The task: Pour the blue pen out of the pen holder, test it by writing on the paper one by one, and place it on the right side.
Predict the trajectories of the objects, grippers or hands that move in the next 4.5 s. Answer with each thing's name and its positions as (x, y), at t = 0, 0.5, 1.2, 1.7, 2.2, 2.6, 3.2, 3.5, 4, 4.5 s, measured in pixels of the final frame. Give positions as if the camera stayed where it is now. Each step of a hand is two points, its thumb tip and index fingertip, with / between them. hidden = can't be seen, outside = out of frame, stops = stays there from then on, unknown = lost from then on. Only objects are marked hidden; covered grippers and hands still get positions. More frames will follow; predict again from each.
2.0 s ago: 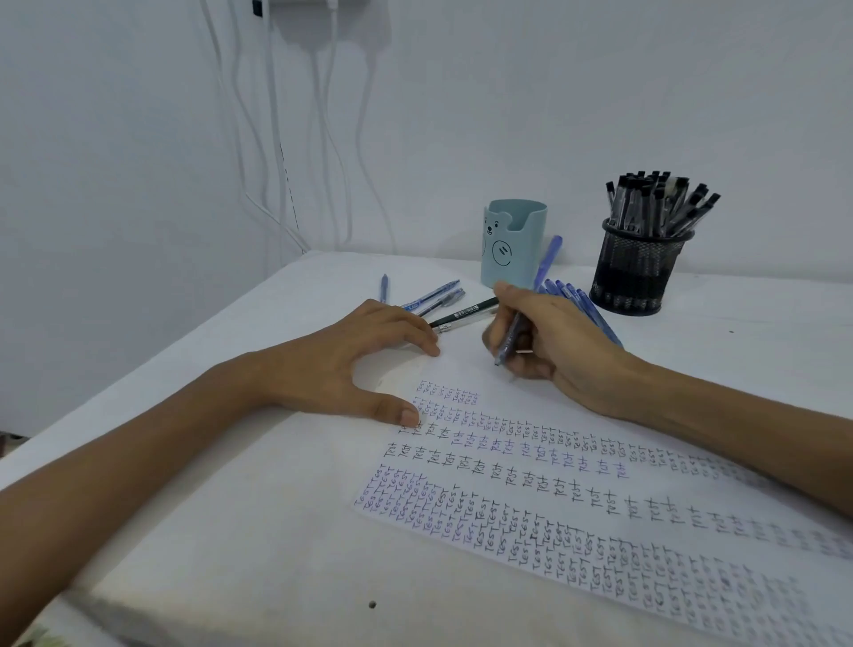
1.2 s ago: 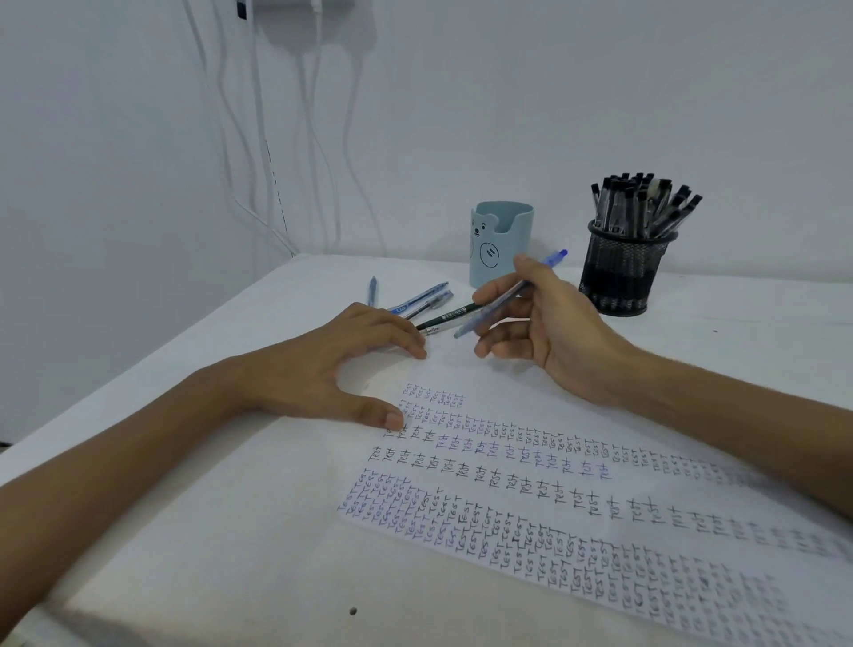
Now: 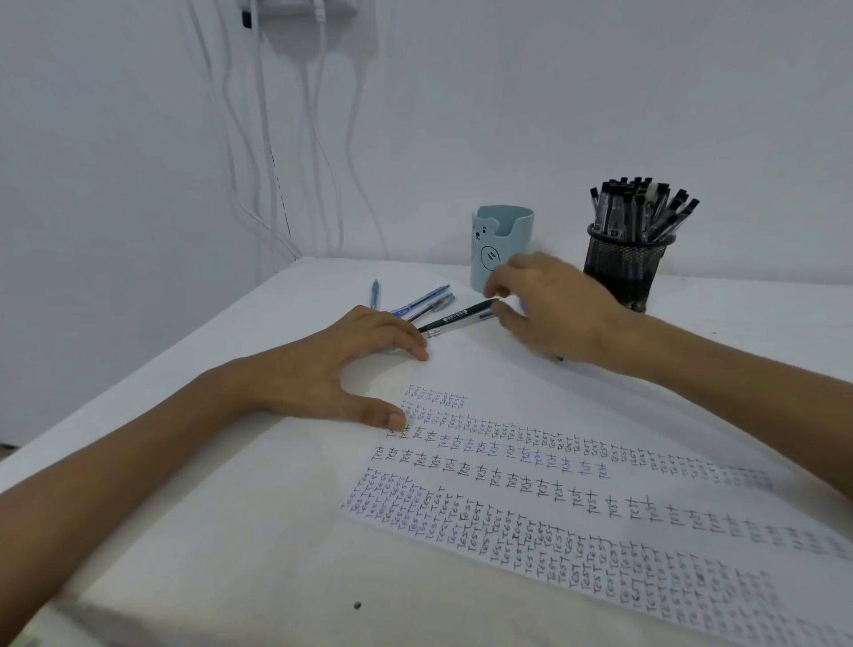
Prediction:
white pen: (461, 324) (452, 331) (477, 290) (521, 257) (499, 310) (495, 326) (489, 328) (492, 324) (491, 326) (505, 315)
left hand: (402, 422)/(428, 359) (402, 423)/(427, 360) (401, 423)/(428, 361) (402, 419)/(426, 361) (402, 419)/(427, 361) (423, 424)/(446, 369) stops
right hand: (496, 302)/(491, 291) (474, 321)/(472, 319) (458, 312)/(509, 308) (489, 247)/(493, 277) (469, 362)/(475, 369) (463, 377)/(476, 385) (462, 380)/(477, 387) (464, 377)/(477, 383) (464, 376)/(477, 382) (471, 350)/(486, 361)

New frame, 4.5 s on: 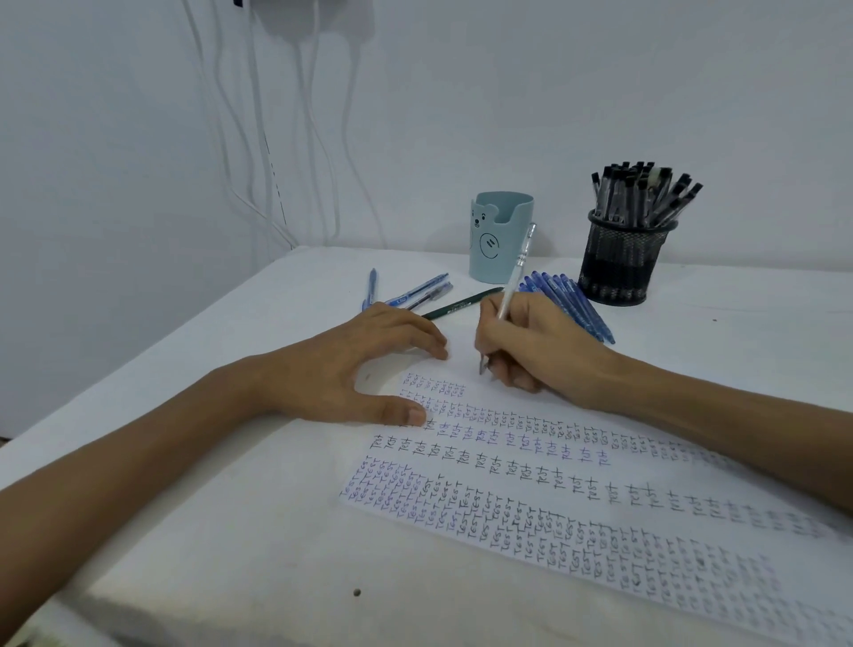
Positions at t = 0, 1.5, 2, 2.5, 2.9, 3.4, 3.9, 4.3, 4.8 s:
white pen: (508, 296) outside hidden hidden hidden hidden hidden hidden hidden
dark green pen: (461, 304) (461, 304) (461, 304) (461, 304) (461, 304) (461, 304) (460, 304) (498, 226) (514, 310)
left hand: (421, 412)/(443, 355) outside outside unknown
right hand: (470, 338)/(486, 349) outside outside unknown

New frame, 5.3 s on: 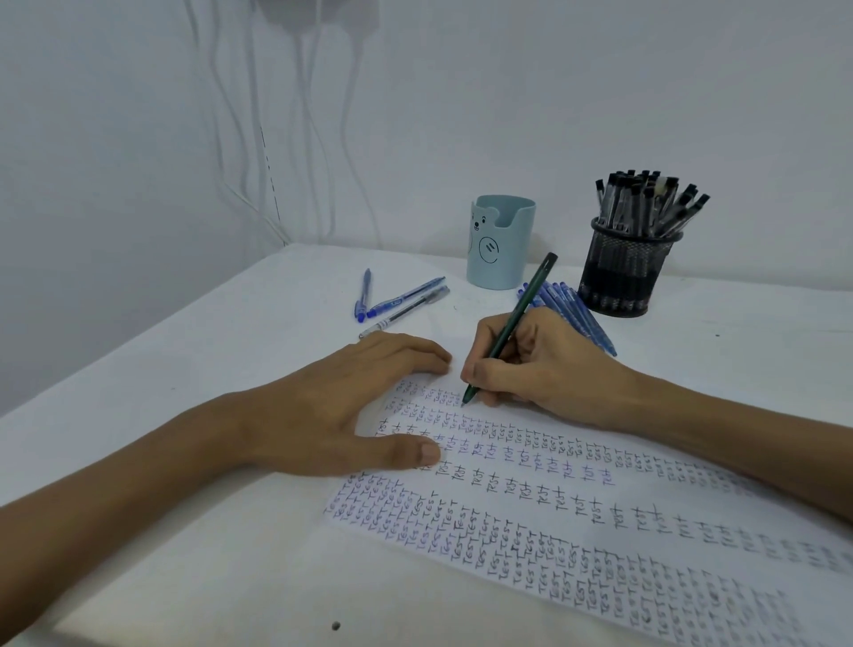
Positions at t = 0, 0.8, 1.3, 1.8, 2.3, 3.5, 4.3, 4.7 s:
dark green pen: (509, 328) (509, 321) (505, 324) (505, 322) (507, 318) outside hidden outside
left hand: (431, 448)/(457, 356) (436, 447)/(455, 356) (430, 445)/(451, 356) (431, 445)/(446, 356) (435, 446)/(450, 369) (597, 465)/(605, 448) unknown
right hand: (462, 372)/(471, 384) (464, 361)/(475, 372) (460, 368)/(471, 379) (463, 367)/(472, 376) (465, 362)/(473, 373) (701, 402)/(719, 421) unknown

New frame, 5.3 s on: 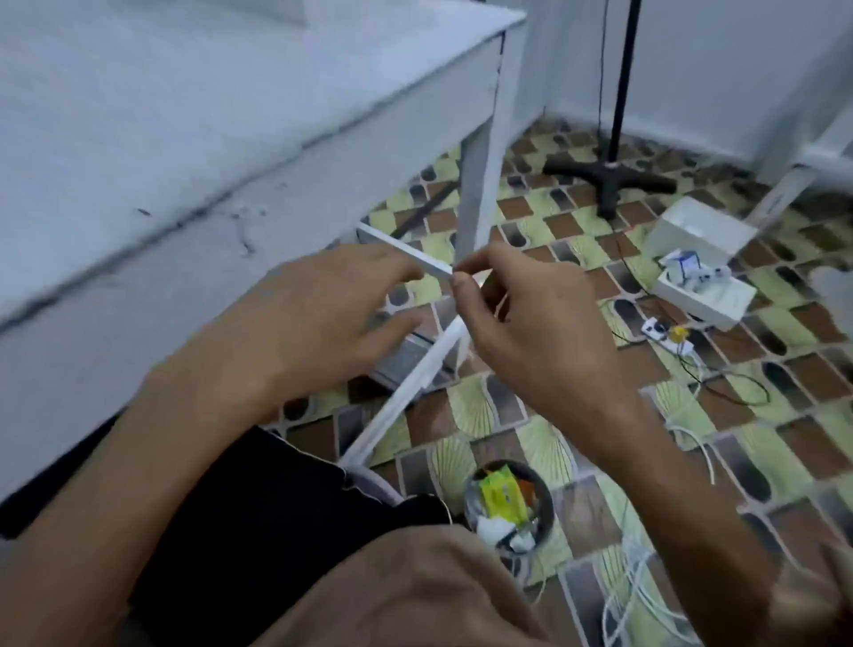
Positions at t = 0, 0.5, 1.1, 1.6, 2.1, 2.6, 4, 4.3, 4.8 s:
left hand: (430, 303)/(425, 278) outside outside outside outside outside outside outside outside
right hand: (459, 272)/(459, 278) outside outside outside unknown

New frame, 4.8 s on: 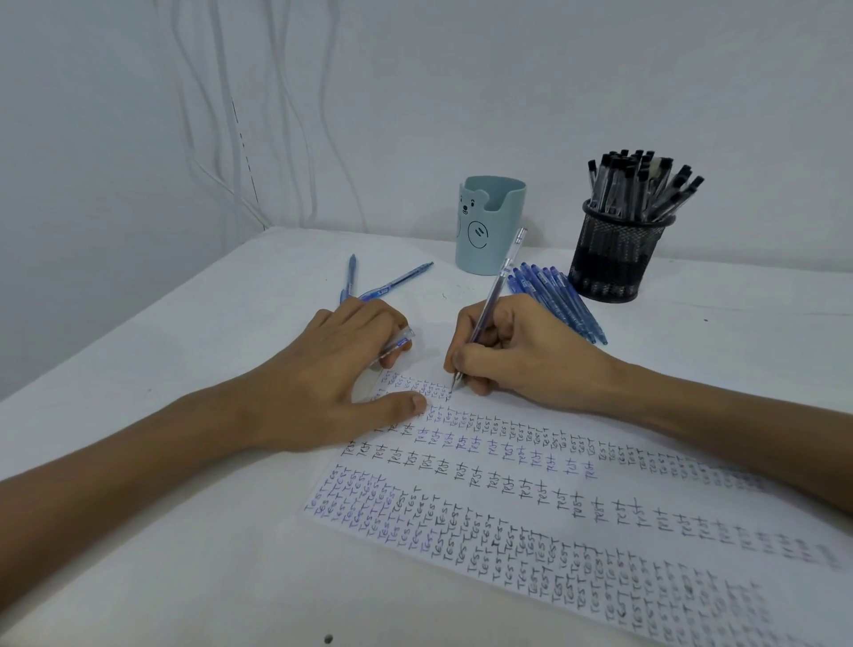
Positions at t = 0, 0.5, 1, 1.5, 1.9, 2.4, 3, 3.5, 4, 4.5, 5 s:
clear pen: (488, 311) (495, 298) (495, 287) (474, 307) (489, 260) (535, 299) (542, 323) stops
clear pen cap: (397, 341) (397, 342) (407, 341) (408, 344) (441, 313) (539, 333) hidden hidden hidden hidden hidden
blue ballpoint pen: (396, 280) (396, 280) (396, 280) (396, 280) (396, 280) (396, 280) (398, 279) (434, 242) (517, 247) (537, 267) (508, 313)
left hand: (419, 395)/(383, 371) (422, 396)/(387, 371) (403, 348)/(396, 373) (405, 350)/(399, 373) (410, 358)/(420, 360) (409, 374)/(419, 361) (407, 370)/(417, 357) (408, 371)/(419, 355) (409, 374)/(415, 357) (415, 381)/(419, 357) (414, 389)/(418, 360)
right hand: (454, 360)/(457, 371) (458, 343)/(466, 356) (467, 295)/(463, 311) (443, 326)/(427, 327) (466, 255)/(460, 268) (497, 290)/(525, 269) (411, 270)/(390, 261) (433, 253)/(446, 257) (466, 242)/(496, 266) (480, 296)/(477, 317) (460, 367)/(465, 372)

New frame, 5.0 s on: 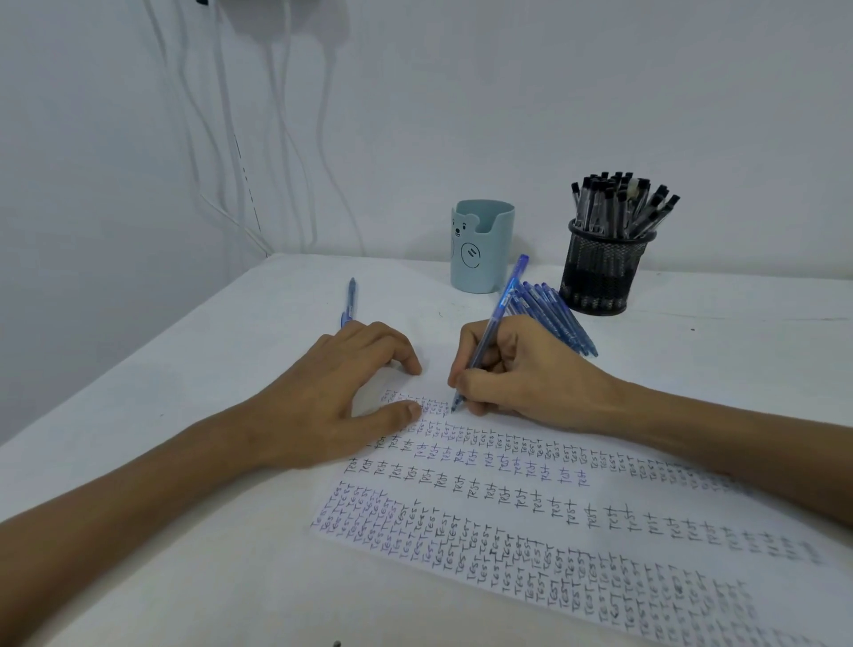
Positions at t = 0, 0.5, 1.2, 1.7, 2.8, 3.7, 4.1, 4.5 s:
blue ballpoint pen: (489, 332) (485, 337) (484, 332) (487, 332) (501, 326) (538, 316) hidden hidden
blue ballpoint pen: (349, 303) (349, 303) (349, 303) (349, 303) (349, 303) (364, 315) (382, 313) (416, 296)
left hand: (413, 405)/(416, 377) (415, 405)/(417, 378) (414, 405)/(415, 377) (415, 404)/(416, 377) (380, 370)/(393, 344) (354, 341)/(357, 326) (341, 329)/(354, 321) (375, 300)/(380, 287)
right hand: (456, 383)/(461, 388) (450, 388)/(457, 395) (455, 381)/(462, 390) (455, 380)/(465, 386) (481, 305)/(468, 304) (518, 278)/(542, 270) (485, 285)/(487, 264) (433, 296)/(433, 293)

